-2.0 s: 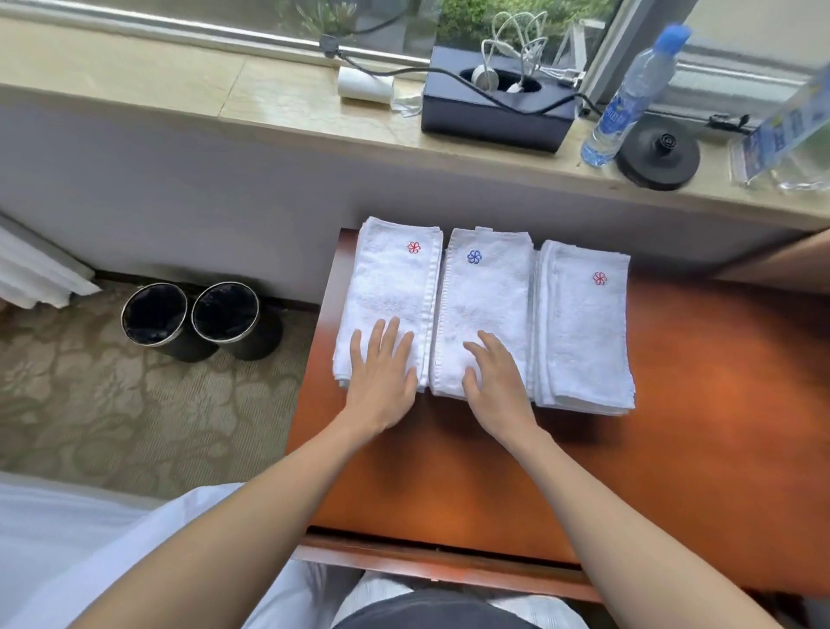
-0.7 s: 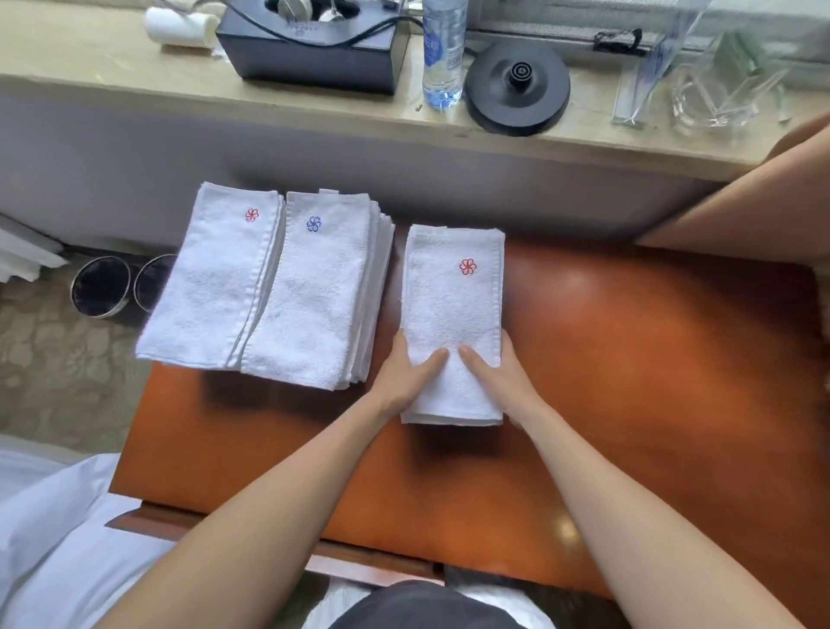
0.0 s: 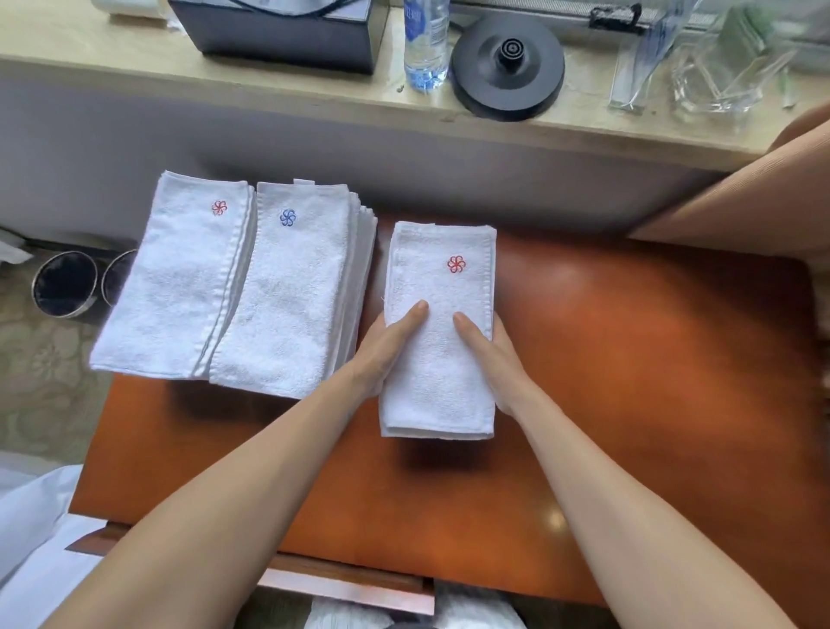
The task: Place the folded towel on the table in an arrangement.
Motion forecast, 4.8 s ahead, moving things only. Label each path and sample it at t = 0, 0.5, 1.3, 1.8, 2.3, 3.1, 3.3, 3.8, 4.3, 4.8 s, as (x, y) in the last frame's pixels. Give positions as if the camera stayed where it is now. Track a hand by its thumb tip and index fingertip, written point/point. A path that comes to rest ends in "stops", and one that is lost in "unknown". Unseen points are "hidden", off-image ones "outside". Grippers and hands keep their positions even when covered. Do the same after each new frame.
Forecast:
stack of white towels with red flower: (440, 329) (441, 327) (453, 344) (459, 400) (468, 400) (463, 382) (452, 386) (469, 393) (459, 402) (460, 380)
left hand: (433, 306)/(432, 304) (438, 271)/(436, 276) (470, 283)/(441, 254) (437, 337)/(414, 335) (455, 328)/(438, 336) (443, 313)/(411, 308) (431, 311)/(403, 303) (427, 314)/(413, 291) (439, 401)/(411, 358) (455, 383)/(425, 318)
right hand: (450, 316)/(461, 304) (449, 275)/(451, 274) (481, 388)/(513, 408) (513, 416)/(516, 433) (518, 417)/(519, 442) (524, 402)/(526, 424) (517, 406)/(529, 427) (509, 414)/(575, 426) (476, 385)/(500, 373) (478, 370)/(496, 358)

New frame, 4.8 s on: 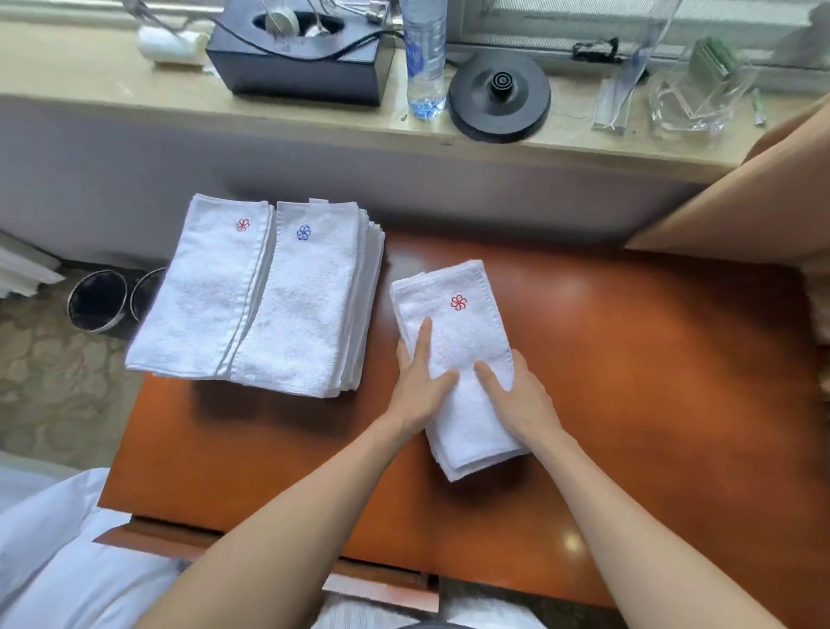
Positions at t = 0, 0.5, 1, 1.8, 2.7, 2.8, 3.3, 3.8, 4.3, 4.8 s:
stack of white towels with red flower: (460, 367) (438, 303) (430, 296) (399, 309) stops
stack of white towels with blue flower: (307, 297) (307, 297) (307, 297) (307, 297) (316, 310) (318, 320) (298, 383) (259, 420) (239, 444) (245, 442)
left hand: (457, 372)/(429, 314) (419, 293)/(388, 261) (395, 311)/(399, 282) (283, 338)/(283, 304) (288, 361)/(282, 332) (282, 381)/(279, 354) (247, 448)/(252, 417) (184, 464)/(196, 471) (156, 432)/(188, 440) (169, 431)/(193, 440)
right hand: (478, 359)/(496, 351) (446, 301)/(478, 301) (444, 306)/(488, 292) (310, 301)/(329, 267) (282, 258)/(326, 225) (287, 267)/(330, 235) (282, 320)/(331, 281) (268, 358)/(338, 326) (276, 416)/(331, 416) (305, 415)/(328, 413)

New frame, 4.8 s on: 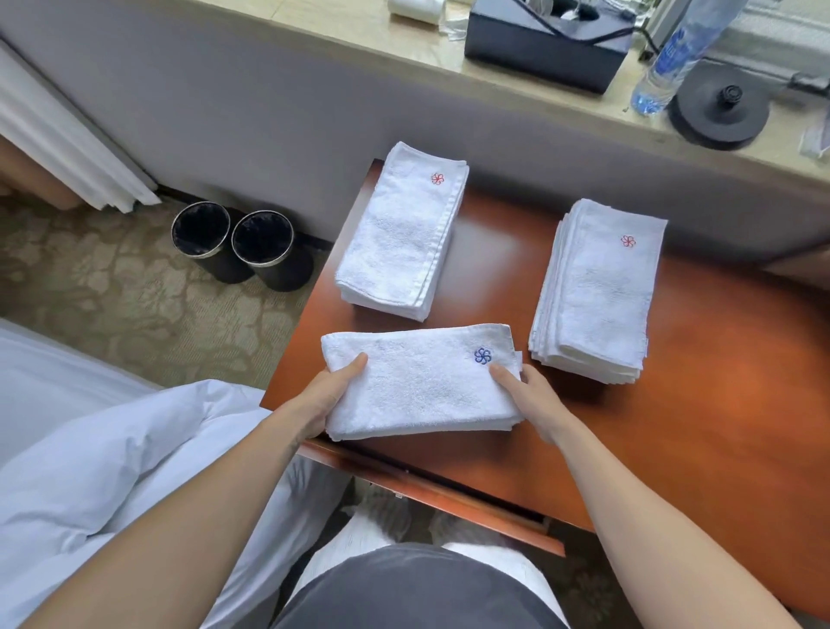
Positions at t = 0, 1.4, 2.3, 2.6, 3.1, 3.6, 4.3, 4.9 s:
stack of white towels with blue flower: (421, 381) (433, 385) (437, 390) (435, 387) (433, 389) (435, 394) (449, 377) (458, 362)
left hand: (366, 357)/(371, 371) (364, 362)/(363, 373) (367, 364)/(350, 380) (366, 372)/(338, 336) (418, 355)/(394, 341) (437, 383)/(410, 370) (440, 372)/(409, 361) (452, 359)/(449, 361)
right hand: (488, 367)/(493, 371) (497, 377)/(498, 377) (501, 376)/(505, 377) (500, 382)/(508, 391) (486, 403)/(491, 413) (471, 388)/(475, 395) (490, 346)/(489, 346) (469, 382)/(475, 372)

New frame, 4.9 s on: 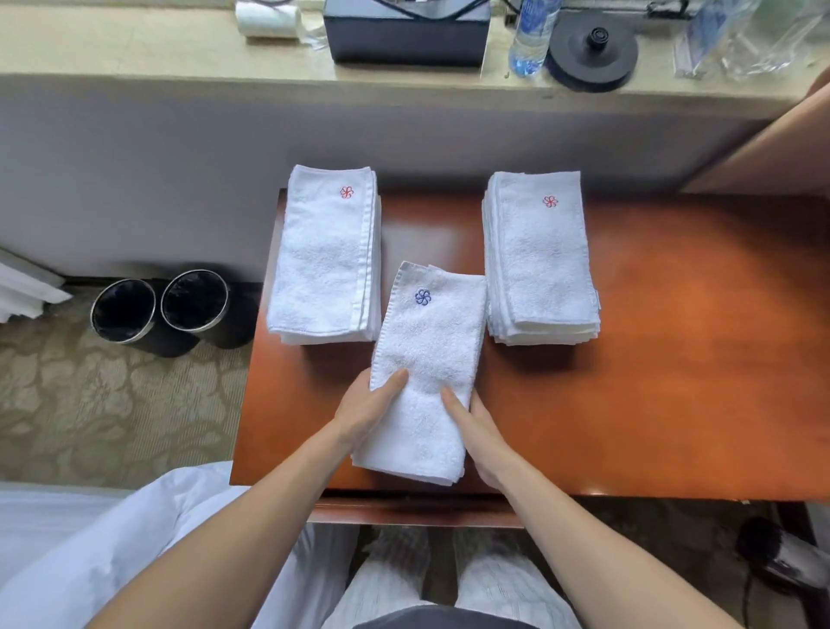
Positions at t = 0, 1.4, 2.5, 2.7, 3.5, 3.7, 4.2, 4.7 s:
stack of white towels with blue flower: (423, 371) (440, 276) (441, 250) stops
stack of white towels with red flower: (326, 253) (326, 253) (326, 253) (326, 253) (321, 261) (326, 258) (320, 267) (273, 316)
left hand: (414, 371)/(413, 374) (430, 338)/(412, 339) (412, 359)/(385, 346) (389, 375)/(368, 355) (313, 310)/(309, 338) (321, 322)/(295, 346) (306, 335)/(282, 338) (230, 370)/(209, 362)
right hand: (439, 389)/(444, 376) (468, 343)/(471, 349) (452, 357)/(457, 355) (426, 364)/(428, 350) (333, 245)/(335, 223) (319, 219)/(337, 194) (303, 221)/(340, 195) (293, 272)/(352, 250)

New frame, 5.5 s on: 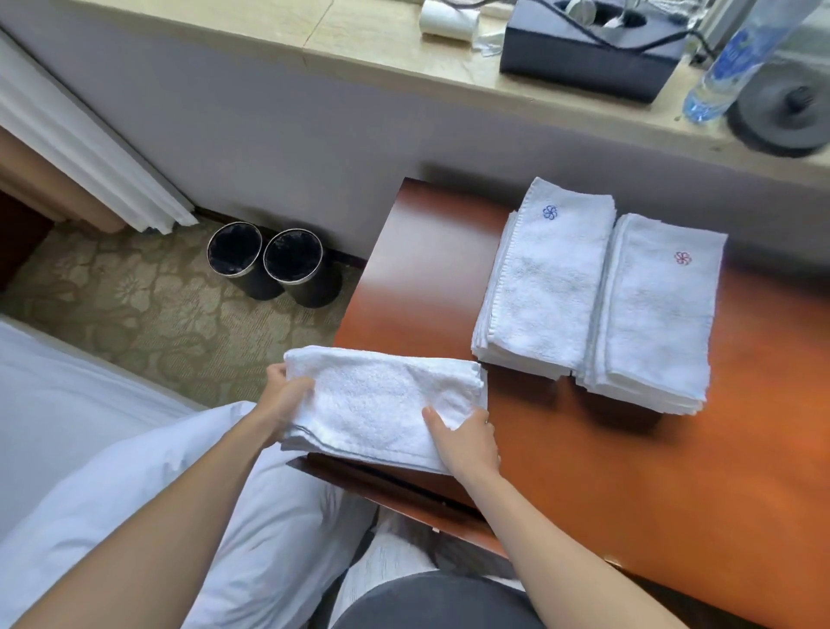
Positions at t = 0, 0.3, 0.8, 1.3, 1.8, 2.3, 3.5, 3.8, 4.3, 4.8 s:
stack of white towels with red flower: (384, 407) (405, 422) (451, 436) (452, 438) (454, 447) (459, 437) (465, 439) (464, 439) (463, 437) (450, 435)
left hand: (307, 388)/(293, 375) (330, 390)/(321, 376) (384, 388)/(356, 378) (390, 389)/(363, 381) (380, 368)/(388, 388) (395, 370)/(407, 407) (403, 386)/(403, 415) (412, 394)/(400, 409) (405, 394)/(363, 352) (442, 425)/(430, 377)
right hand: (429, 405)/(478, 412) (449, 422)/(503, 429) (499, 443)/(531, 451) (505, 453)/(507, 452) (507, 451)/(521, 451) (512, 449)/(515, 446) (522, 454)/(520, 443) (518, 452)/(526, 444) (518, 444)/(542, 444) (504, 432)/(526, 423)

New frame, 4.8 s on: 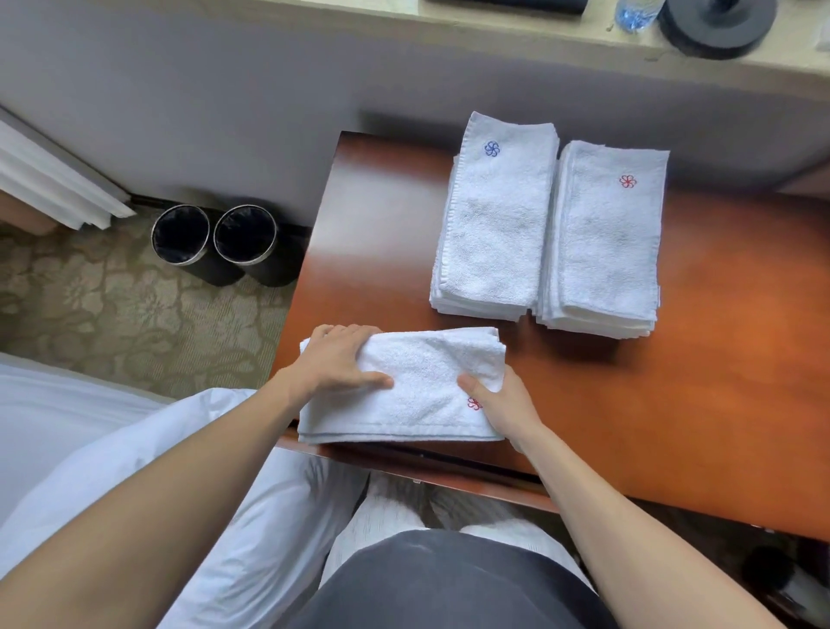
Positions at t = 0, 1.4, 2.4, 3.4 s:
stack of white towels with red flower: (403, 385) (334, 374) (350, 240) (382, 192)
left hand: (395, 377)/(382, 333) (316, 365)/(289, 365) (331, 259)/(327, 249) (362, 208)/(358, 201)
right hand: (459, 374)/(482, 363) (353, 364)/(369, 349) (360, 268)/(377, 255) (398, 220)/(415, 217)

